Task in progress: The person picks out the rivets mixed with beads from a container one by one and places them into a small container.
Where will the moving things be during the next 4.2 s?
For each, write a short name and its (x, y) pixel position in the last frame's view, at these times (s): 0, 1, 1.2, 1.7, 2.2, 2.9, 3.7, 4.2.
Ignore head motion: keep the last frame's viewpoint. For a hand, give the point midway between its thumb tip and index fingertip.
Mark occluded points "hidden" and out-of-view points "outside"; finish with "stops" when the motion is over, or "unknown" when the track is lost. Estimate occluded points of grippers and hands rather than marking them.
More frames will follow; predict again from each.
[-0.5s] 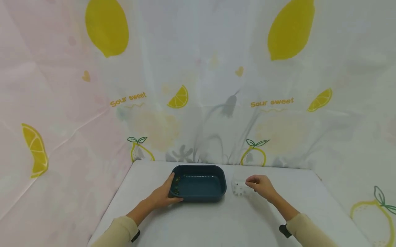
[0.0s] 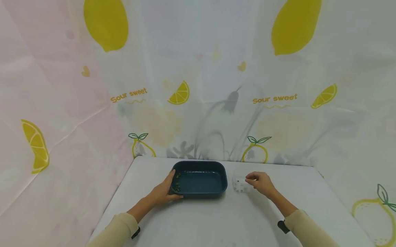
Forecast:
right hand: (243, 180) (248, 164) (240, 165) (222, 171) (220, 169) (211, 175) (193, 193) (191, 195)

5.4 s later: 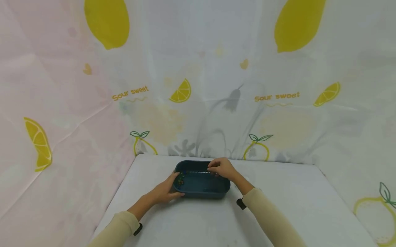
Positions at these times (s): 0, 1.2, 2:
small metal rivet: (208, 169) (244, 169) hidden
right hand: (204, 169) (240, 169) unknown

